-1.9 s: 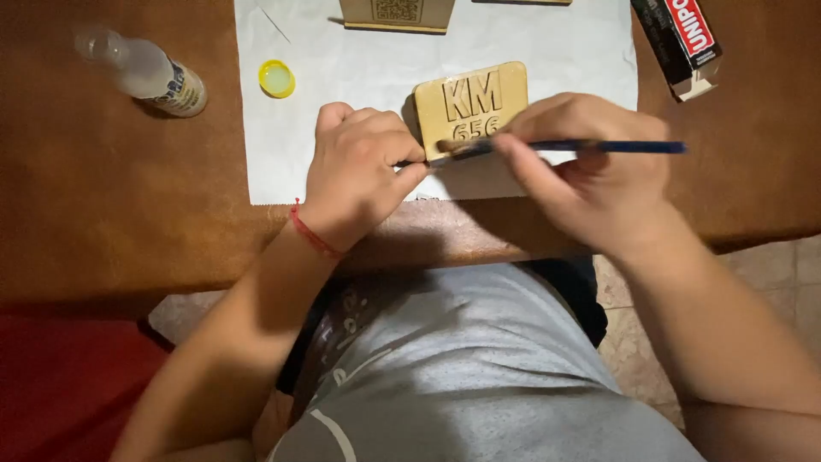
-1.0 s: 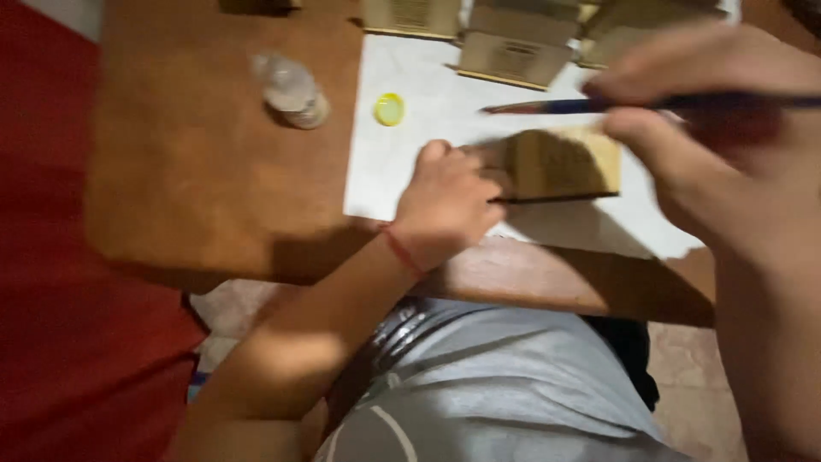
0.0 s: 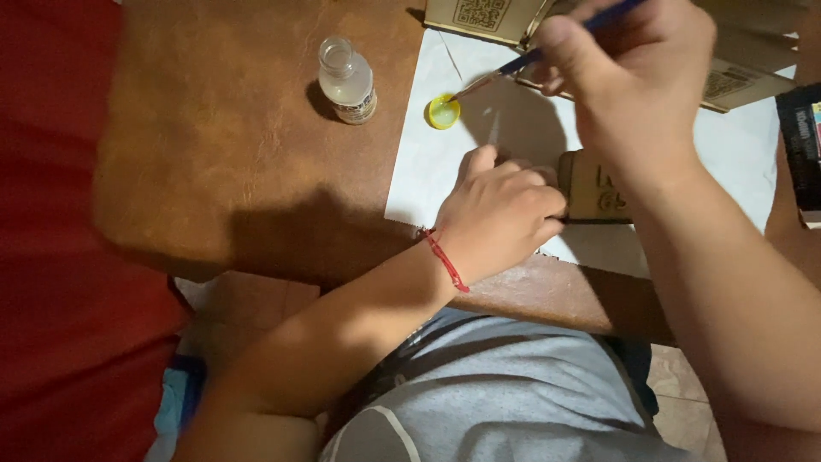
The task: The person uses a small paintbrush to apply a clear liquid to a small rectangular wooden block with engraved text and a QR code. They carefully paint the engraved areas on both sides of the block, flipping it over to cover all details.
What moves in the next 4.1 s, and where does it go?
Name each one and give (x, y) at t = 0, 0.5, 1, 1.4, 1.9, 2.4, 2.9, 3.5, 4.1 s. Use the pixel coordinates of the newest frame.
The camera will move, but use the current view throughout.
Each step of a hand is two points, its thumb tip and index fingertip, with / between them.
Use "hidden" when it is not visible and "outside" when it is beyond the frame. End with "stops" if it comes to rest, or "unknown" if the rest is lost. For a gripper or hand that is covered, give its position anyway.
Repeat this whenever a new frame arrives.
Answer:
small blue-handled paintbrush: (549, 49) outside outside outside outside outside outside outside outside
left hand: (554, 218)/(538, 225) (565, 225)/(541, 227) (557, 205)/(534, 231) (552, 210)/(531, 231) (548, 203)/(530, 232) stops
right hand: (536, 16)/(550, 44) outside (785, 219)/(799, 231) (783, 207)/(798, 214) (743, 251)/(770, 250) (745, 256)/(748, 256) (765, 254)/(768, 257) (737, 239)/(778, 247) (775, 236)/(806, 251)

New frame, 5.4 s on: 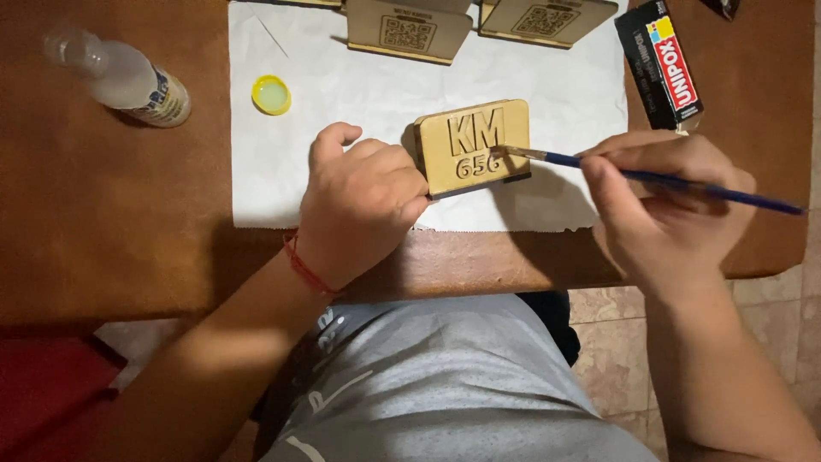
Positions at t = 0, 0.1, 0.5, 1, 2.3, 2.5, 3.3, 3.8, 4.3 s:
small blue-handled paintbrush: (650, 178) (664, 177) (643, 187) (595, 232) (619, 194) (629, 192) (602, 205) (604, 208) (630, 199)
right hand: (585, 151)/(611, 164) (596, 152)/(626, 165) (574, 167)/(603, 172) (549, 232)/(540, 233) (549, 196)/(574, 193) (553, 189)/(585, 191) (533, 198)/(543, 197) (527, 203)/(539, 199) (551, 198)/(568, 189)

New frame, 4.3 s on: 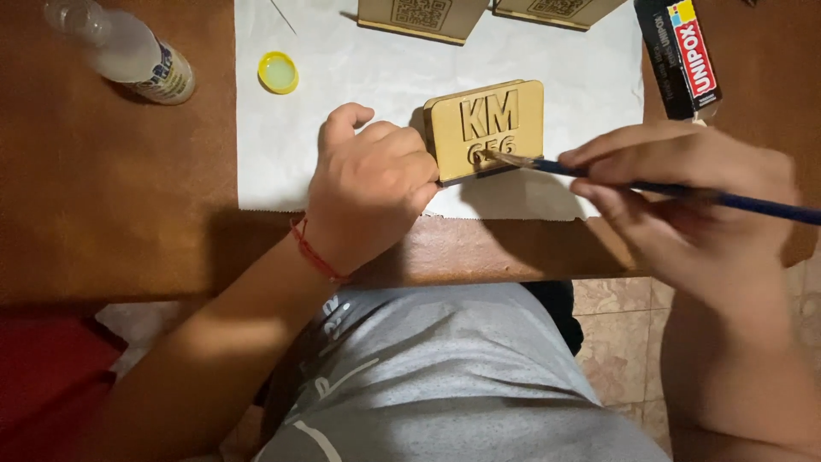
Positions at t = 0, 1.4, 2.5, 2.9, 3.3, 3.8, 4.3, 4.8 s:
small blue-handled paintbrush: (653, 186) (611, 202) (629, 197) (630, 193) (679, 182) (656, 186) (652, 192) (662, 181)
right hand: (570, 184)/(587, 175) (530, 177)/(539, 185) (554, 187)/(587, 174) (560, 175)/(590, 187) (590, 167)/(616, 167) (579, 163)/(600, 164) (580, 184)/(582, 183) (590, 178)/(608, 179)

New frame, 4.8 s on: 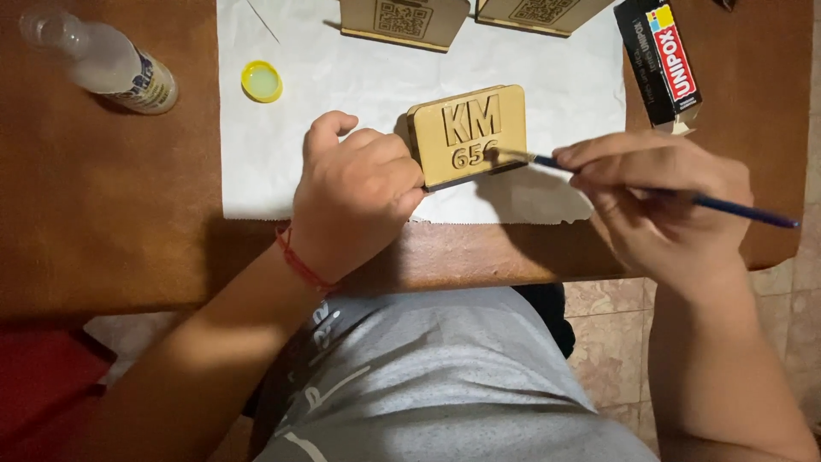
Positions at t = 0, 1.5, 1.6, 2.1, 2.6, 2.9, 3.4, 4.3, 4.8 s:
small blue-handled paintbrush: (641, 185) (603, 176) (616, 171) (578, 181) (645, 149) (678, 135) (644, 149) (626, 173) (646, 118)
right hand: (572, 182)/(589, 183) (524, 178)/(542, 166) (530, 159)/(566, 159) (510, 178)/(531, 175) (573, 135)/(592, 143) (600, 122)/(627, 129) (571, 130)/(599, 141) (557, 162)/(574, 165) (561, 131)/(579, 122)

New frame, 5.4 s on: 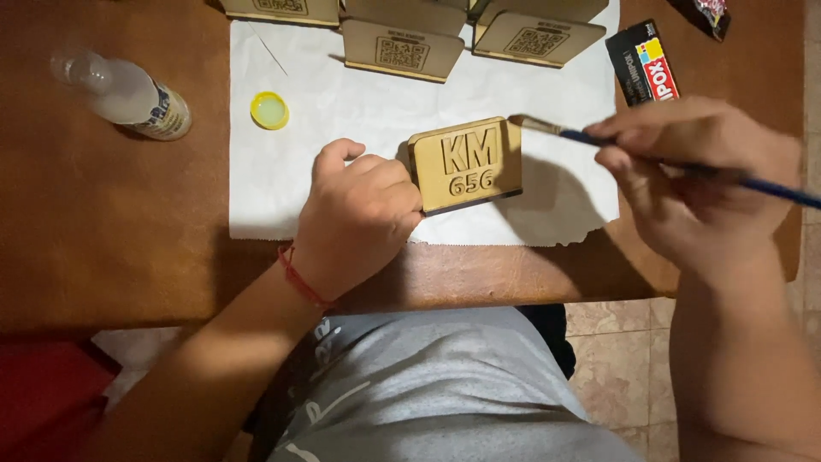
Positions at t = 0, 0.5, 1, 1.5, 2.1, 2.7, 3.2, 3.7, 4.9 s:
small blue-handled paintbrush: (670, 159) (684, 153) (611, 115) (549, 47) (527, 47) (621, 57) (626, 175) (588, 78) (658, 127)
right hand: (601, 148)/(634, 155) (597, 148)/(626, 136) (529, 143)/(535, 128) (524, 69)/(516, 73) (513, 31)/(510, 68) (623, 38)/(607, 39) (553, 167)/(575, 169) (514, 120)/(520, 112) (602, 123)/(633, 109)

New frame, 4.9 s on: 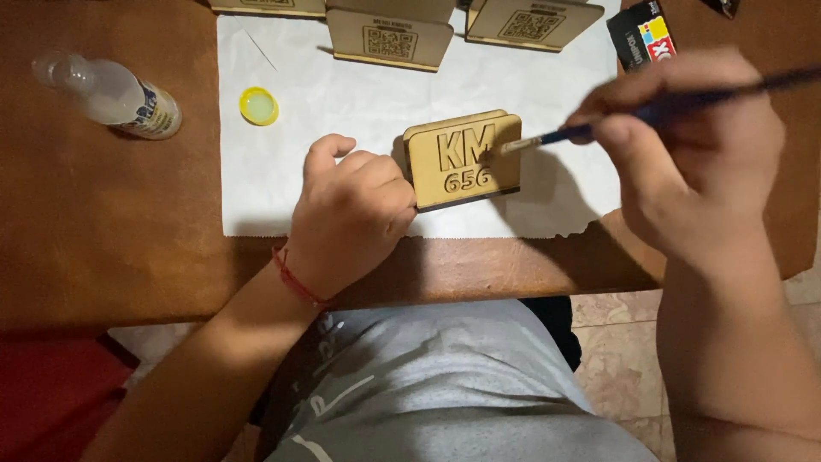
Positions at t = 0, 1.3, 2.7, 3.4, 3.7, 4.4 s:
small blue-handled paintbrush: (657, 110) (539, 55) (657, 168) (562, 151) (624, 174) (590, 233)
right hand: (598, 108)/(630, 91) (505, 68)/(507, 74) (592, 175)/(611, 165) (503, 159)/(500, 159) (530, 178)/(540, 169) (525, 231)/(537, 218)

